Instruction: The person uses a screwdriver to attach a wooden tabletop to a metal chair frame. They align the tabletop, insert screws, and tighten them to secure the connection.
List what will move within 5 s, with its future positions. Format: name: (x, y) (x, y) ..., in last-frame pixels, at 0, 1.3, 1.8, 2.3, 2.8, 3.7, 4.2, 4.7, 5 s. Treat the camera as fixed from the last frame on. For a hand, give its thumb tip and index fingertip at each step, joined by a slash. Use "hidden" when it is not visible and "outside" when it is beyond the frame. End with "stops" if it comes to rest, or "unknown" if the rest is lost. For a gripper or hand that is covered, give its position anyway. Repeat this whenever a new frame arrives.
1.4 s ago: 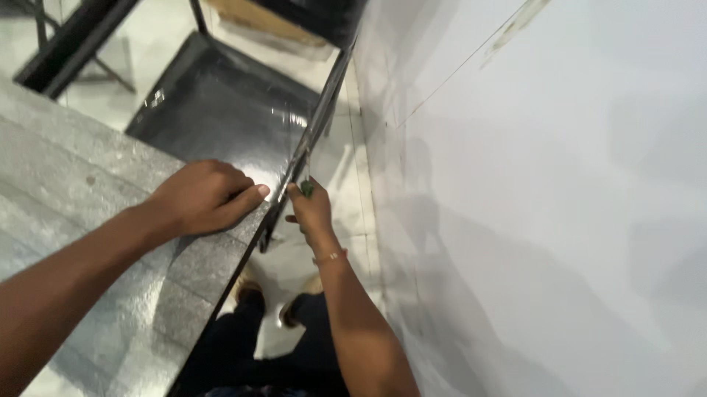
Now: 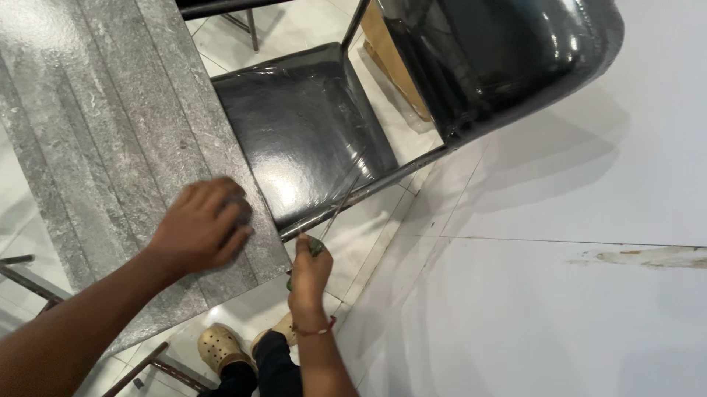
green-handled screwdriver: (321, 236) (311, 254) (299, 240) (318, 294) (292, 269) hidden hidden hidden (237, 154)
gray wooden tabletop: (122, 165) (86, 145) (106, 151) (115, 154) (110, 152) (53, 56) (81, 9) (66, 49) (39, 43)
black padded metal-frame chair: (304, 132) (304, 132) (289, 130) (287, 136) (286, 134) (278, 91) (287, 73) (278, 87) (282, 90)
left hand: (250, 231)/(244, 209) (231, 223)/(237, 180) (218, 176)/(213, 152) (212, 174)/(197, 159) (213, 178)/(195, 160) (202, 119)/(206, 78) (207, 110)/(210, 65) (196, 116)/(198, 74) (176, 85)/(179, 49)
right hand: (302, 234)/(295, 242) (314, 256)/(327, 235) (299, 260)/(310, 247) (301, 277)/(306, 271) (252, 286)/(259, 281) (218, 128)/(226, 135) (221, 120)/(232, 123) (219, 143)/(238, 149) (222, 151)/(249, 146)

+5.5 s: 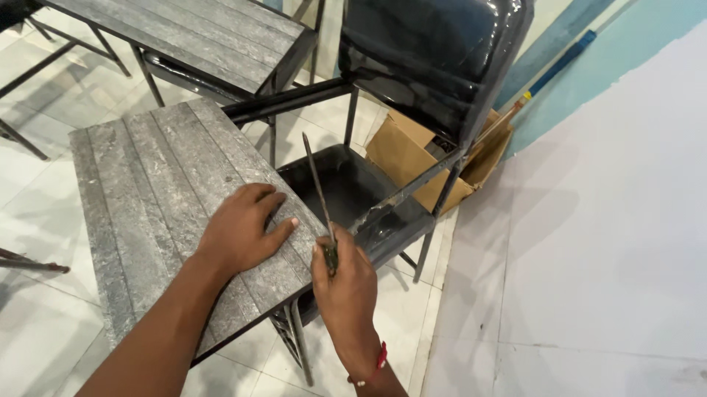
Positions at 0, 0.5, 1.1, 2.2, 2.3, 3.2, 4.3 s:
green-handled screwdriver: (326, 221) (320, 216) (304, 195) (336, 240) (334, 241) (320, 253) (316, 261)
gray wooden tabletop: (182, 221) (182, 229) (198, 226) (283, 199) (289, 196) (245, 226) (272, 201)
left hand: (294, 221)/(282, 196) (303, 295)/(286, 246) (270, 247)/(265, 223) (286, 221)/(261, 207) (283, 219)/(263, 208) (294, 231)/(297, 215) (275, 218)/(277, 226)
right hand: (317, 248)/(330, 226) (310, 243)/(322, 228) (292, 218)/(304, 208) (328, 258)/(344, 243) (326, 264)/(340, 248) (319, 272)/(328, 258) (317, 279)/(327, 268)

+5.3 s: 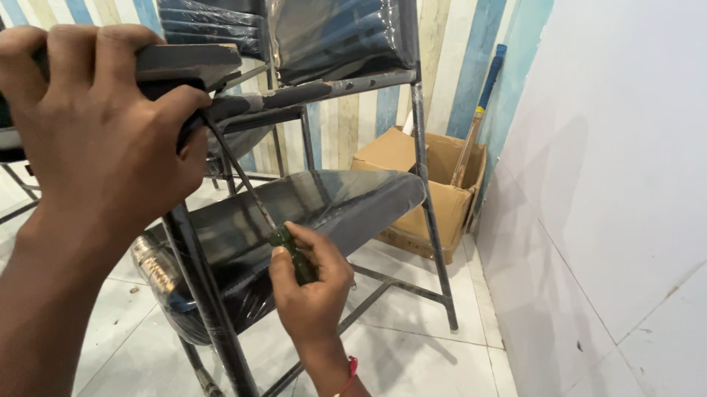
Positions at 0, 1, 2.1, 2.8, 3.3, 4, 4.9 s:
green-handled screwdriver: (267, 217) (264, 203) (265, 204) (234, 216) (236, 212) (241, 220) (247, 219)
gray wooden tabletop: (138, 61) (149, 49) outside outside outside (66, 53) (139, 56)
left hand: (163, 130)/(170, 110) (159, 115)/(160, 102) (182, 118)/(187, 108) (180, 127)/(140, 41) (178, 114)/(149, 95) (174, 139)/(168, 120) (190, 137)/(189, 113)
right hand: (280, 248)/(288, 225) (272, 238)/(280, 211) (298, 219)/(286, 217) (254, 242)/(236, 265) (241, 246)/(259, 228) (264, 235)/(242, 241) (273, 235)/(242, 244)

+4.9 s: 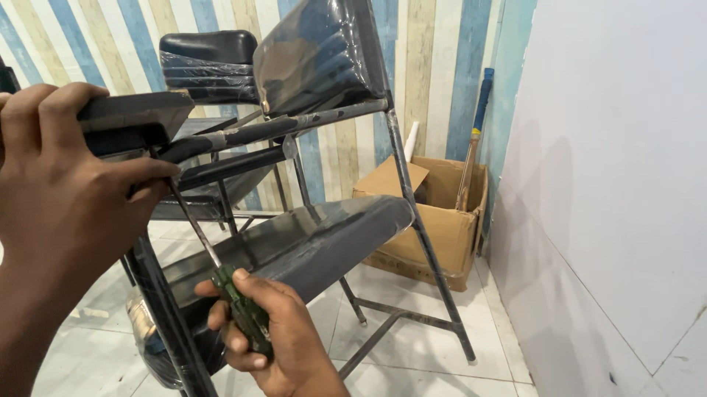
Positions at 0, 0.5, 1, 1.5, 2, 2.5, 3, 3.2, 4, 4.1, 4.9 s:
green-handled screwdriver: (215, 261) (223, 257) (227, 251) (213, 266) (201, 266) (211, 258) (214, 257) (218, 251) (207, 261) (207, 260) (215, 260)
gray wooden tabletop: (99, 112) (101, 113) (30, 118) (33, 118) (47, 118) (46, 112) (47, 115) (45, 117) (44, 115) (37, 117) outside
left hand: (158, 183)/(153, 161) (159, 176)/(147, 160) (154, 175)/(150, 165) (147, 173)/(147, 164) (140, 169)/(142, 163) (137, 172)/(140, 157) (138, 175)/(143, 154) (138, 175)/(146, 154) (133, 184)/(143, 160) (131, 183)/(143, 159) (160, 172)/(157, 167)
right hand: (242, 275)/(212, 287) (229, 278)/(228, 277) (234, 285)/(253, 266) (240, 276)/(209, 290) (214, 290)/(202, 296) (219, 299)/(233, 275) (220, 293)/(235, 275) (227, 285)/(233, 276) (229, 284)/(216, 291) (214, 300)/(236, 283) (218, 303)/(245, 285)

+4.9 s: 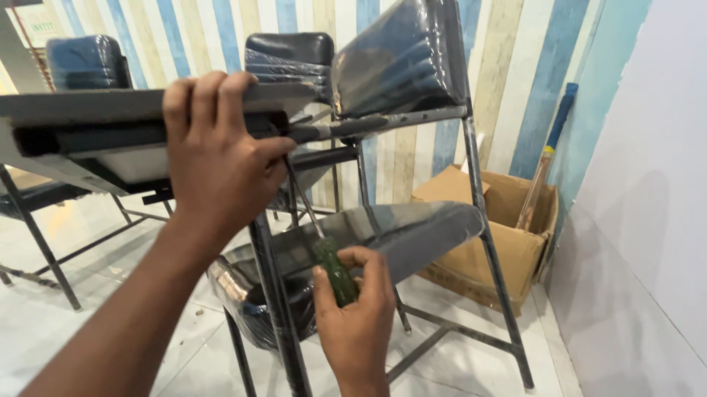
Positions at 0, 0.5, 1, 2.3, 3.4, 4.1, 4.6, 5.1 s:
green-handled screwdriver: (319, 232) (314, 223) (331, 217) (316, 216) (358, 236) (281, 59) (280, 73) (339, 63)
gray wooden tabletop: (133, 106) (121, 97) (142, 94) (167, 98) (138, 100) (31, 110) (56, 107) (79, 90)
black padded metal-frame chair: (370, 237) (370, 237) (370, 237) (370, 237) (370, 237) (331, 236) (307, 263) (285, 268)
left hand: (285, 151)/(286, 146) (291, 143)/(285, 143) (281, 146)/(284, 137) (274, 151)/(282, 134) (280, 153)/(252, 90) (179, 186)/(151, 158) unknown
right hand: (319, 269)/(342, 257) (314, 258)/(330, 249) (347, 239)/(346, 235) (310, 244)/(324, 228) (326, 260)/(336, 268) (242, 80)/(253, 91) (243, 85)/(255, 89) (300, 61)/(302, 74)

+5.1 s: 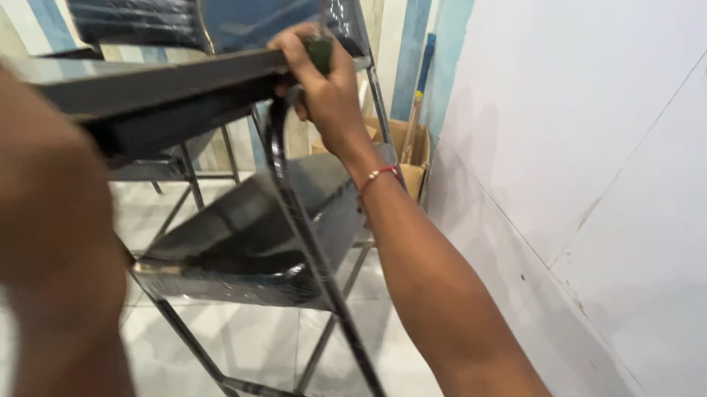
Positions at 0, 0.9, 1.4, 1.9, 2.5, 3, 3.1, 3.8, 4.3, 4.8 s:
green-handled screwdriver: (320, 42) (344, 2) (366, 49) (342, 246) (322, 206) (314, 202) (311, 206) stops
gray wooden tabletop: (144, 86) (30, 199) (27, 195) (181, 104) (151, 99) (161, 67) (165, 83) stops
black padded metal-frame chair: (276, 226) (281, 225) (283, 222) (304, 200) (339, 187) stops
left hand: (47, 79)/(56, 108) (176, 63)/(146, 118) (218, 78)/(147, 89) (262, 120)/(253, 88) (258, 136)/(239, 81) (243, 133)/(195, 125) (243, 146)/(187, 158) (303, 151)/(292, 144) (303, 151)/(286, 134) (297, 154)/(279, 138)
right hand: (289, 40)/(281, 49) (305, 30)/(296, 53) (327, 66)/(325, 60) (318, 237)/(336, 220) (324, 235)/(320, 218) (322, 235)/(322, 212) (321, 237)/(321, 213) (309, 243)/(319, 222) (312, 242)/(317, 219) (316, 247)/(320, 221)

